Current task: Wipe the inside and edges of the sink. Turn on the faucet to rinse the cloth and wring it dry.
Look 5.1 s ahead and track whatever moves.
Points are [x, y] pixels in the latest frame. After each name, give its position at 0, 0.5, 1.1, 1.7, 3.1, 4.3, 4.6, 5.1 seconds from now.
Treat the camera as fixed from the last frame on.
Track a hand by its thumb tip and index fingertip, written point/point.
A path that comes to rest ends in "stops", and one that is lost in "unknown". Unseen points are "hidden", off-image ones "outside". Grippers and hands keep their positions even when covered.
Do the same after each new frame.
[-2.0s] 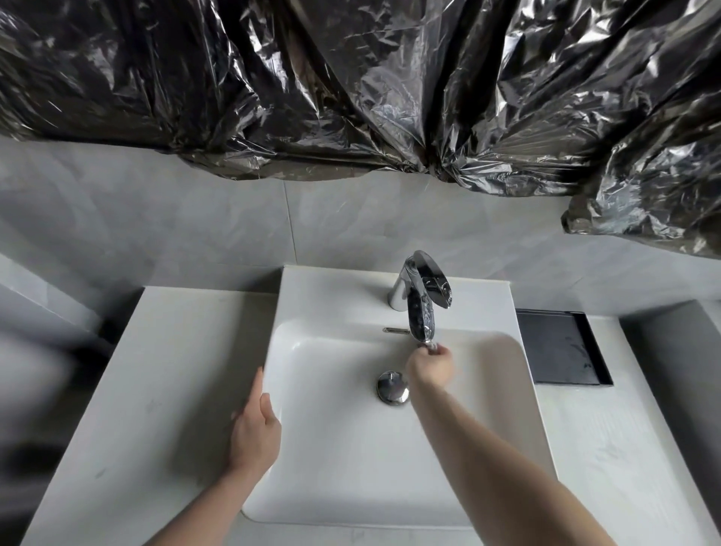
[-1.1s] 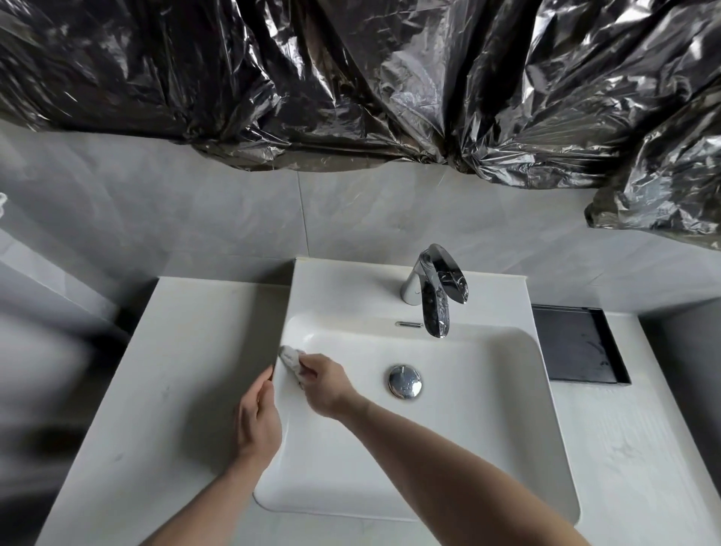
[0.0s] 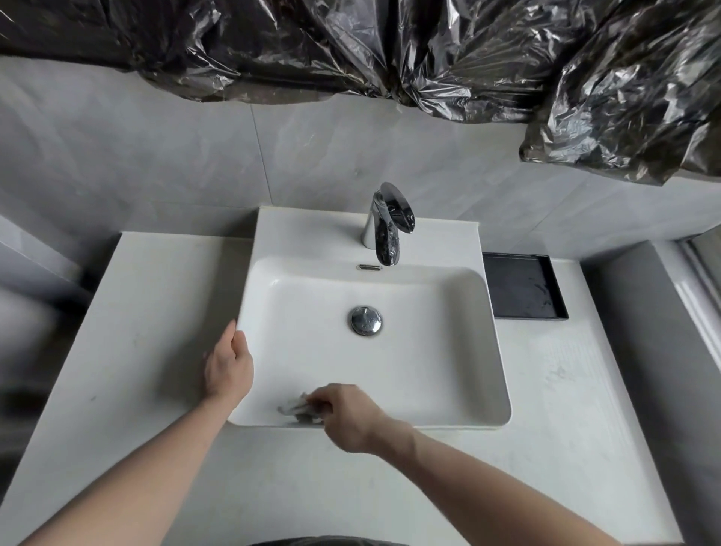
small gray cloth: [301, 410] [408, 415] [483, 360] [466, 251] [487, 318] [418, 309] [413, 310] [390, 310]
left hand: [235, 334]/[232, 323] [236, 335]/[237, 327] [239, 332]/[242, 330] [237, 333]/[231, 323] [239, 335]/[241, 328] [396, 219]/[403, 222] [388, 228]/[387, 230] [381, 286]/[367, 303]
right hand: [336, 413]/[308, 404] [430, 413]/[417, 416] [480, 378]/[479, 381] [481, 268]/[475, 254] [506, 337]/[487, 314] [443, 321]/[436, 294] [435, 316]/[426, 298] [395, 325]/[406, 319]

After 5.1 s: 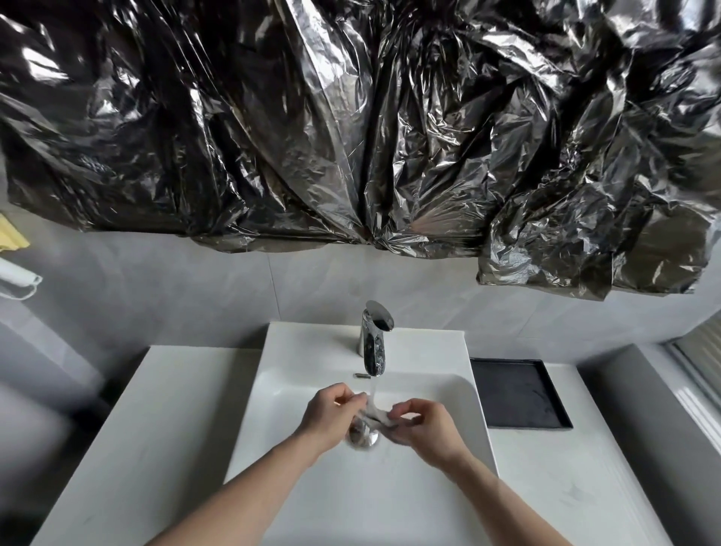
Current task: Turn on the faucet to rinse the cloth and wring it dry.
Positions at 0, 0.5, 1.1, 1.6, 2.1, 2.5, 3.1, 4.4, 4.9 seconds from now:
small gray cloth: [376, 419] [363, 401] [362, 405] [358, 404] [382, 390] [398, 387] [375, 398] [369, 395] [372, 393]
left hand: [367, 395]/[356, 412] [342, 389]/[342, 396] [350, 395]/[336, 397] [352, 411]/[342, 395] [370, 399]/[367, 393] [383, 389]/[375, 390] [362, 395]/[365, 392] [361, 375]/[368, 389] [360, 402]/[369, 380]
right hand: [382, 435]/[393, 427] [383, 405]/[390, 398] [369, 394]/[389, 399] [370, 386]/[384, 390] [406, 389]/[412, 387] [418, 379]/[425, 373] [409, 403]/[402, 388] [376, 398]/[365, 396] [369, 414]/[370, 403]

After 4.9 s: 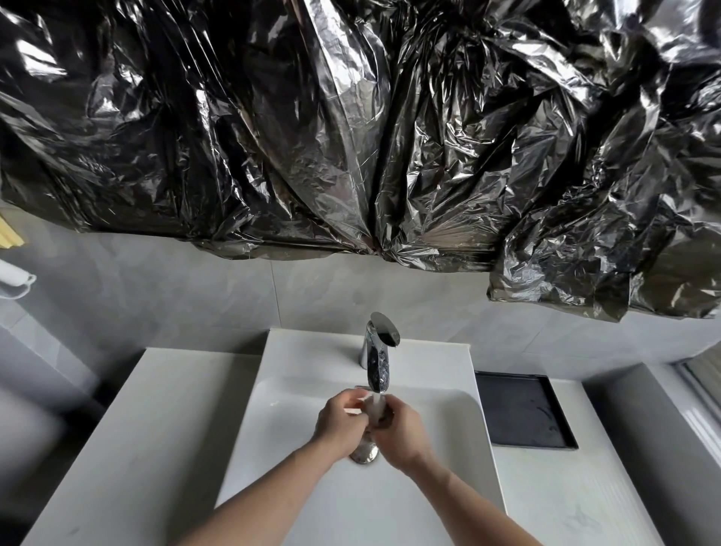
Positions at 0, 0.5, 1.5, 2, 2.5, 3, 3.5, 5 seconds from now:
small gray cloth: [374, 410] [373, 418] [379, 409] [368, 415] [375, 418] [383, 425] [384, 455] [370, 435]
chrome faucet lever: [385, 329] [385, 329] [385, 328] [385, 329] [385, 329] [386, 335] [387, 344] [387, 344]
left hand: [362, 419]/[371, 396] [373, 398]/[373, 413] [361, 381]/[393, 332] [352, 396]/[357, 355] [366, 391]/[366, 392] [373, 384]/[401, 345] [372, 451]/[377, 443] [358, 463]/[359, 440]
right hand: [371, 432]/[372, 421] [372, 409]/[360, 422] [365, 434]/[370, 423] [371, 398]/[369, 426] [374, 418]/[367, 415] [385, 405]/[379, 425] [394, 491]/[382, 461] [365, 458]/[371, 448]

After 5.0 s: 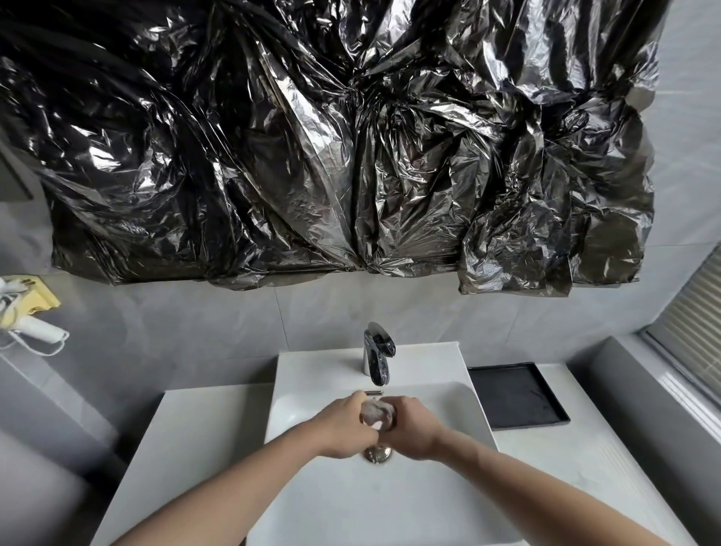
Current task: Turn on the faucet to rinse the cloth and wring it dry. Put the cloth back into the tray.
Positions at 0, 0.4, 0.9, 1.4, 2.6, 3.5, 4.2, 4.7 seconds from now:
small gray cloth: [377, 414] [377, 420] [376, 426] [373, 409] [376, 427] hidden [391, 451] [345, 537]
left hand: [371, 436]/[369, 420] [361, 460]/[381, 421] [362, 436]/[356, 435] [366, 429]/[364, 396] [360, 422]/[355, 429] [393, 436]/[384, 444] [350, 443]/[359, 420] [344, 497]/[356, 490]
right hand: [376, 435]/[380, 428] [361, 467]/[379, 440] [396, 426]/[390, 431] [370, 416]/[387, 415] [391, 437]/[392, 439] [389, 430]/[384, 418] [427, 446]/[424, 465] [408, 525]/[408, 527]

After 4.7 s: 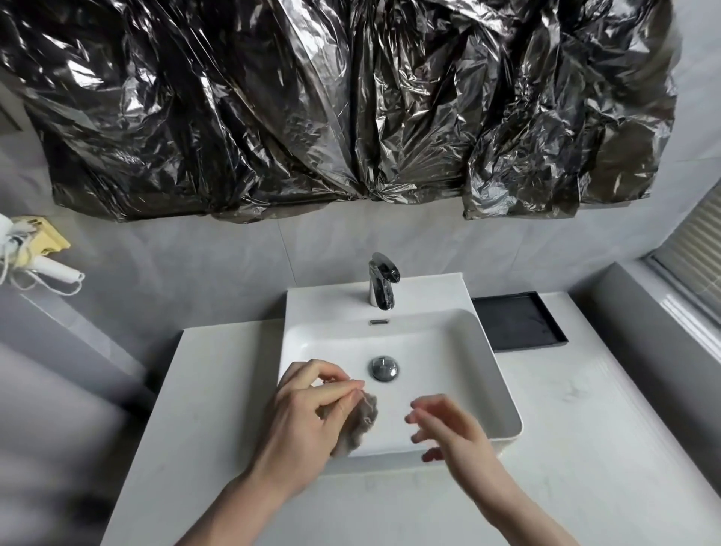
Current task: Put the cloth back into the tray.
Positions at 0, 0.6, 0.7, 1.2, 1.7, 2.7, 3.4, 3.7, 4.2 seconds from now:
small gray cloth: [356, 421] [350, 467] [343, 477] [357, 516] [392, 505] [486, 539] [473, 535] [473, 533] [427, 542]
left hand: [354, 391]/[365, 385] [348, 444]/[328, 444] [347, 448]/[322, 449] [344, 451]/[333, 472] [362, 484]/[333, 475] outside [419, 541]/[427, 516] outside/[443, 541] outside
right hand: [413, 415]/[413, 417] [373, 444]/[368, 450] [375, 450]/[363, 447] [420, 517]/[388, 484] [439, 481]/[442, 488] outside [519, 505]/[516, 481] [514, 505]/[520, 513] [439, 525]/[434, 510]

